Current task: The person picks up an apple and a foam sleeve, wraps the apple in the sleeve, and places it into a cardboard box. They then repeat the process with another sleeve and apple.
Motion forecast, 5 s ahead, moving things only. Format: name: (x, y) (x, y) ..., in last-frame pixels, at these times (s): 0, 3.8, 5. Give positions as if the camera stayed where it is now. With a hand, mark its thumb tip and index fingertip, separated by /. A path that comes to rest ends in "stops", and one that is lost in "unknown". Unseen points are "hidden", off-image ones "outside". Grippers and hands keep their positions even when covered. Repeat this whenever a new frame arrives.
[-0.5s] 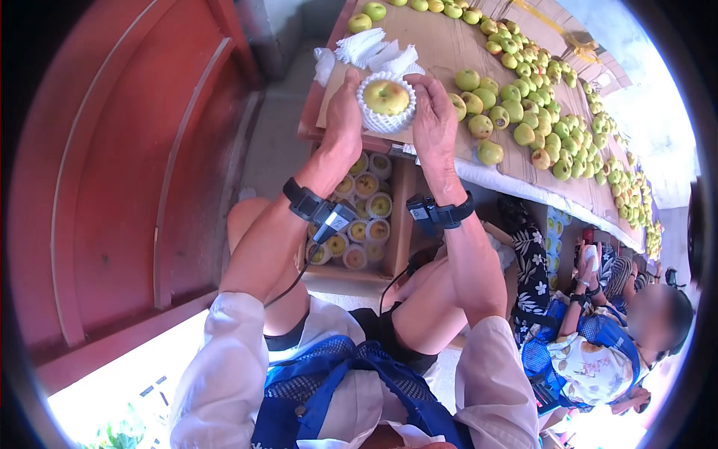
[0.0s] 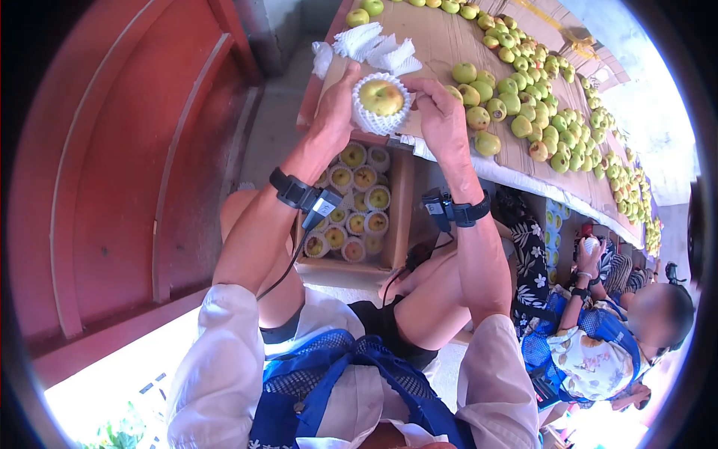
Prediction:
apple in white foam sleeve: (380, 102) (376, 247) (373, 251)
empty white foam net sleeve: (396, 57) hidden (375, 55)
left hand: (361, 65)/(358, 61) (331, 92)/(323, 92) (290, 88)/(295, 85)
right hand: (418, 96)/(405, 85) (371, 247)/(372, 246) (378, 52)/(397, 67)

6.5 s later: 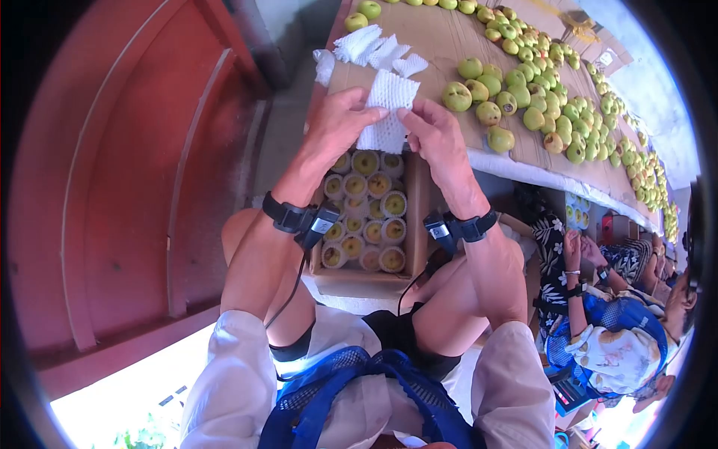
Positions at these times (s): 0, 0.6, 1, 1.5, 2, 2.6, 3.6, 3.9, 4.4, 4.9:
empty white foam net sleeve: (387, 110) (403, 103) (411, 89) (424, 101) (439, 106) (421, 102) (418, 101) (426, 100) stops
left hand: (384, 111)/(385, 105) (401, 113)/(402, 101) (388, 105)/(392, 91) (388, 103)/(414, 88) (411, 122)/(429, 95) (404, 110)/(409, 93) (401, 86)/(413, 78) (408, 104)/(412, 93) (397, 93)/(402, 85) (409, 93)/(416, 69)
right hand: (401, 111)/(398, 113) (436, 100)/(438, 103) (439, 95)/(424, 111) (446, 104)/(428, 104) (444, 105)/(436, 100) (434, 119)/(435, 101) (451, 98)/(435, 97) (462, 95)/(450, 96) (465, 96)/(449, 92) (462, 97)/(440, 89)

